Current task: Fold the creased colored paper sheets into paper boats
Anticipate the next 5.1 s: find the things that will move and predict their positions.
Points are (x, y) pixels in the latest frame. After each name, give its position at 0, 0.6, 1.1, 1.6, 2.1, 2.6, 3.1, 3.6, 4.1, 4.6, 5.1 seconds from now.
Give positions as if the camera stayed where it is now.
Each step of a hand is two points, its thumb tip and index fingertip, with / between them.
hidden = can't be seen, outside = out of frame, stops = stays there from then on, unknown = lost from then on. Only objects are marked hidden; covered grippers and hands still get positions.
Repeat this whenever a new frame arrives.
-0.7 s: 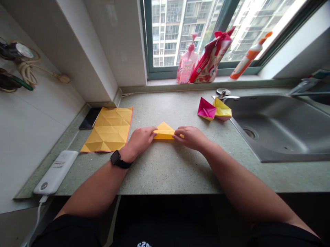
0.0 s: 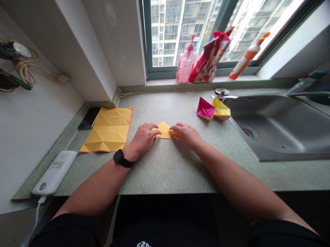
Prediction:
folded golden-yellow paper: (164, 131) (163, 131) (164, 131) (165, 131) (164, 130) (164, 131) (162, 131) (162, 131) (164, 129) (157, 129) (154, 131)
left hand: (155, 136)/(161, 135) (160, 141)/(163, 143) (161, 142)/(163, 143) (161, 144)/(164, 139) (161, 144)/(166, 141) (159, 142)/(160, 142) (147, 140)/(146, 144) (148, 128)/(147, 130) (162, 148)/(162, 142) (160, 145)/(162, 139) (159, 140)/(164, 143)
right hand: (173, 134)/(169, 131) (165, 136)/(165, 130) (171, 137)/(174, 124) (188, 137)/(186, 123) (169, 139)/(164, 138) (167, 140)/(165, 141) (167, 139)/(165, 141) (167, 143)/(164, 141) (170, 135)/(167, 133) (166, 141)/(165, 142) (170, 139)/(168, 142)

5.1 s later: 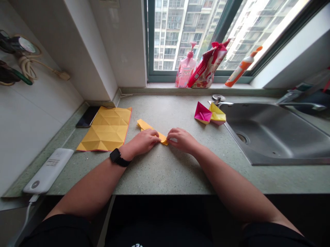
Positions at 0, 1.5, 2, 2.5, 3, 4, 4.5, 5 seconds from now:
folded golden-yellow paper: (153, 132) (154, 132) (154, 133) (154, 133) (162, 136) (163, 130) stops
left hand: (157, 142)/(163, 144) (161, 145)/(163, 147) (160, 146)/(163, 147) (160, 148)/(164, 146) (152, 136)/(153, 135) (157, 143)/(156, 143) (158, 141)/(159, 140) (156, 141)/(157, 143)
right hand: (168, 141)/(166, 143) (164, 141)/(165, 127) (173, 139)/(172, 127) (168, 142)/(165, 144) (176, 136)/(174, 137) (165, 143)/(161, 138) (165, 145)/(161, 142) (165, 149)/(158, 144)

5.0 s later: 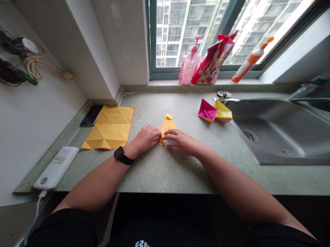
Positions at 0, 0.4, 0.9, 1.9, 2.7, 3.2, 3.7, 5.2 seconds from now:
folded golden-yellow paper: (167, 128) (166, 128) (166, 128) (166, 128) (167, 128) (170, 128) (176, 118) (172, 132)
left hand: (159, 139)/(160, 141) (156, 140)/(162, 142) (158, 142)/(163, 145) (148, 138)/(155, 143) (160, 139)/(160, 141) (162, 138)/(161, 141) (161, 133)/(162, 123) (163, 144)/(157, 143)
right hand: (168, 147)/(161, 142) (167, 141)/(162, 142) (168, 141)/(164, 142) (167, 141)/(164, 142) (168, 142)/(164, 143) (174, 131)/(175, 127) (183, 117)/(185, 120) (171, 142)/(170, 142)

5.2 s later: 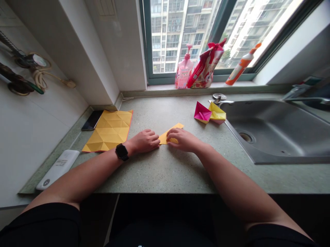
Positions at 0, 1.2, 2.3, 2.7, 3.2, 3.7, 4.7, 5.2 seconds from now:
folded golden-yellow paper: (169, 134) (169, 135) (169, 134) (168, 135) (167, 136) (166, 135) (156, 136) (155, 133)
left hand: (160, 146)/(154, 145) (160, 143)/(154, 144) (157, 144)/(160, 146) (154, 144)/(159, 147) (143, 141)/(149, 146) (153, 144)/(158, 142) (154, 140)/(151, 136) (156, 142)/(163, 141)
right hand: (168, 144)/(167, 144) (164, 146)/(162, 147) (164, 146)/(160, 147) (163, 146)/(161, 148) (164, 146)/(161, 148) (161, 149)/(154, 144) (173, 135)/(169, 135) (169, 139)/(167, 141)

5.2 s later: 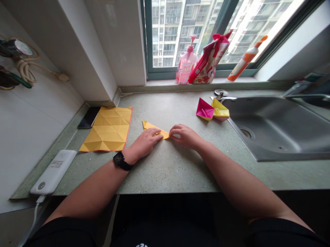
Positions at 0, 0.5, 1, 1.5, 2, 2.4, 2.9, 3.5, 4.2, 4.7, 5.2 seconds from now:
folded golden-yellow paper: (156, 130) (156, 130) (155, 130) (156, 130) (157, 132) (165, 135) (164, 134) (164, 135) (163, 120) (164, 126) (167, 133)
left hand: (157, 140)/(164, 139) (158, 142)/(167, 141) (159, 143)/(169, 142) (162, 144)/(168, 143) (163, 144)/(168, 144) (165, 146)/(166, 147) (164, 145)/(162, 134) (164, 146)/(161, 133) (165, 135)/(153, 117) (166, 136)/(160, 122) (165, 141)/(162, 120)
right hand: (171, 137)/(169, 139) (170, 136)/(170, 138) (169, 136)/(169, 135) (169, 137)/(168, 128) (176, 130)/(174, 125) (170, 135)/(167, 133) (169, 133)/(165, 130) (169, 134)/(166, 129) (170, 129)/(169, 115) (167, 134)/(163, 120) (172, 130)/(169, 120)

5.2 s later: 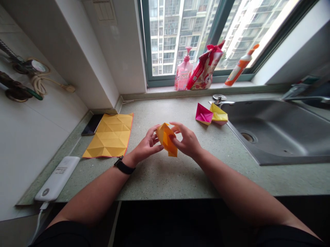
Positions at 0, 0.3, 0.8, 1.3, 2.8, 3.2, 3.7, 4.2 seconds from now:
folded golden-yellow paper: (167, 138) (170, 134) (162, 141) (162, 141) (165, 140) (166, 141) (165, 150) (164, 150)
left hand: (165, 146)/(162, 126) (159, 136)/(156, 123) (159, 133)/(162, 133) (158, 134)/(155, 130) (163, 145)/(165, 146) (162, 146)/(165, 145) (159, 144)/(161, 147) (160, 141)/(158, 140)
right hand: (171, 136)/(168, 126) (176, 133)/(169, 130) (172, 138)/(163, 131) (167, 137)/(165, 132) (170, 145)/(165, 146) (171, 144)/(166, 144) (170, 146)/(171, 150) (170, 141)/(170, 142)

